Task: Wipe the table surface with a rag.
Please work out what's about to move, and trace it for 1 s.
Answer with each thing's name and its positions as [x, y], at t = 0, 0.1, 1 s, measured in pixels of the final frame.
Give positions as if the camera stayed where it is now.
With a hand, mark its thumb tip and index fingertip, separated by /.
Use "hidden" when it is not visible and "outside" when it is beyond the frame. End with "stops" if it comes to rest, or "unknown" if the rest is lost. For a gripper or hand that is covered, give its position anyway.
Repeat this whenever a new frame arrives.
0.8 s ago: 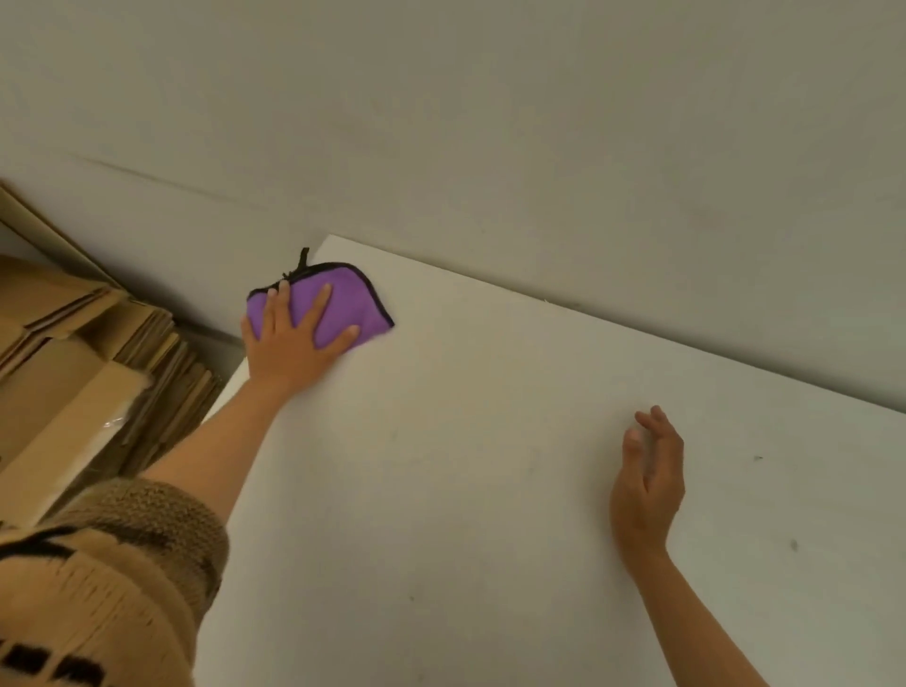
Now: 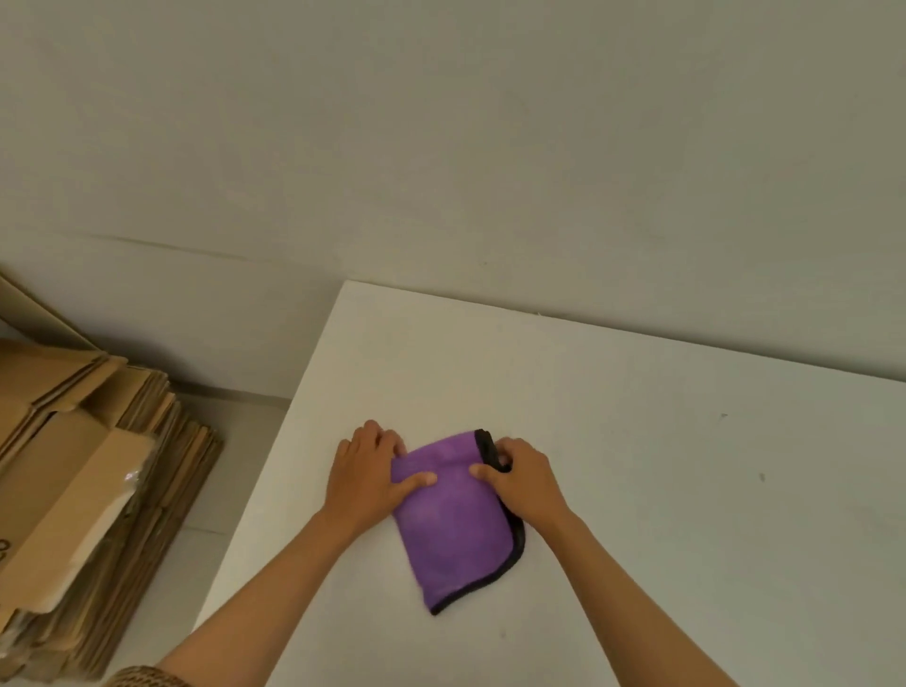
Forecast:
purple rag with black trim: [456, 518] [461, 517] [411, 329]
left hand: [436, 473]/[399, 458] [439, 473]/[404, 465] [376, 318]/[376, 298]
right hand: [468, 465]/[481, 458] [475, 459]/[485, 467] [444, 331]/[469, 296]

